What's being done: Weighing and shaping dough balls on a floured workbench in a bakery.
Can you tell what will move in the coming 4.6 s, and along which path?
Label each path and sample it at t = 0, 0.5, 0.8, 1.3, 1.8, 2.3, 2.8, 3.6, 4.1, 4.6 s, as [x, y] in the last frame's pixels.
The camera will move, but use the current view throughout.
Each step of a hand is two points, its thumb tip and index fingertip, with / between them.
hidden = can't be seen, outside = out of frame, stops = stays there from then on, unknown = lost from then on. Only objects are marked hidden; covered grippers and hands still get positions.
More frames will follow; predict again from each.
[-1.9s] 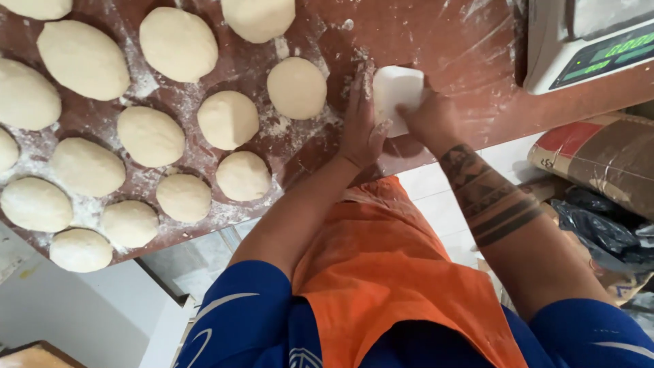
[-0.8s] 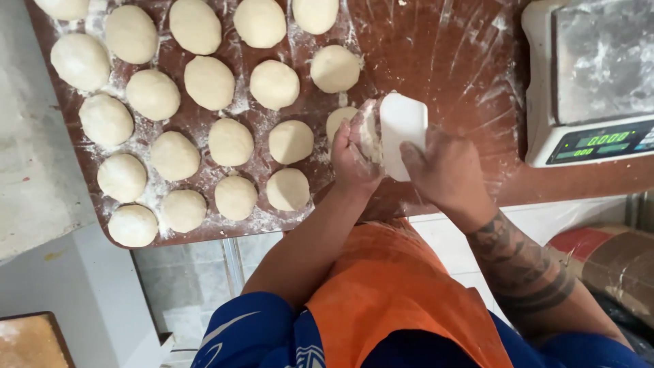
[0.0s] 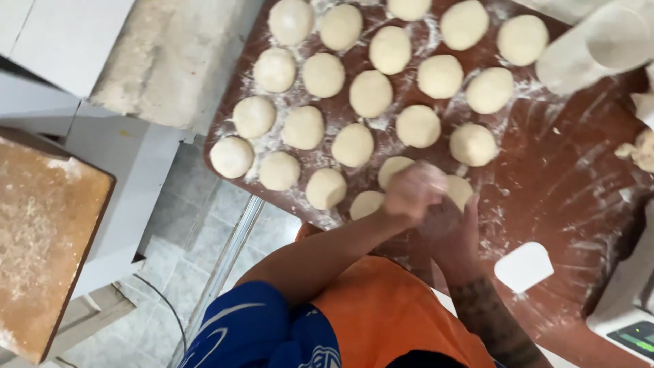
left hand: [429, 160]/[418, 154] [234, 96]/[238, 78] [220, 126]/[219, 115] [276, 126]/[276, 107] [310, 120]/[312, 91] [328, 101]/[334, 68] [343, 55]/[347, 21] [342, 68]/[341, 30] [333, 106]/[336, 79] [342, 91]/[336, 35]
right hand: [476, 195]/[444, 203] [312, 143]/[321, 148] [273, 154]/[281, 147] [291, 90]/[303, 88] [310, 28]/[320, 39] outside outside [347, 1]/outside [390, 191]/[405, 186] [358, 91]/[341, 91]

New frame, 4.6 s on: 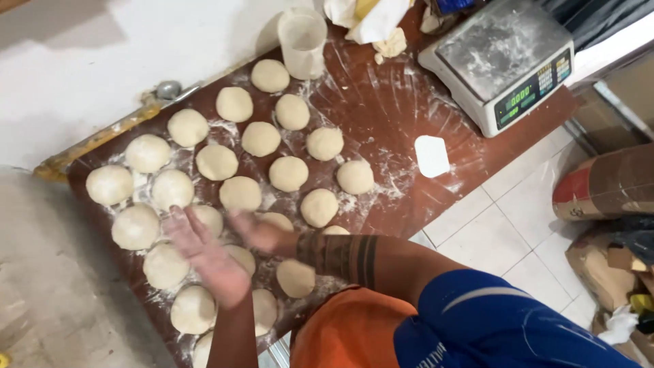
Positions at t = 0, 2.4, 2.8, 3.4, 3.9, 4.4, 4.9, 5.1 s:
right hand: [233, 214]/[225, 225] outside outside outside outside outside outside outside

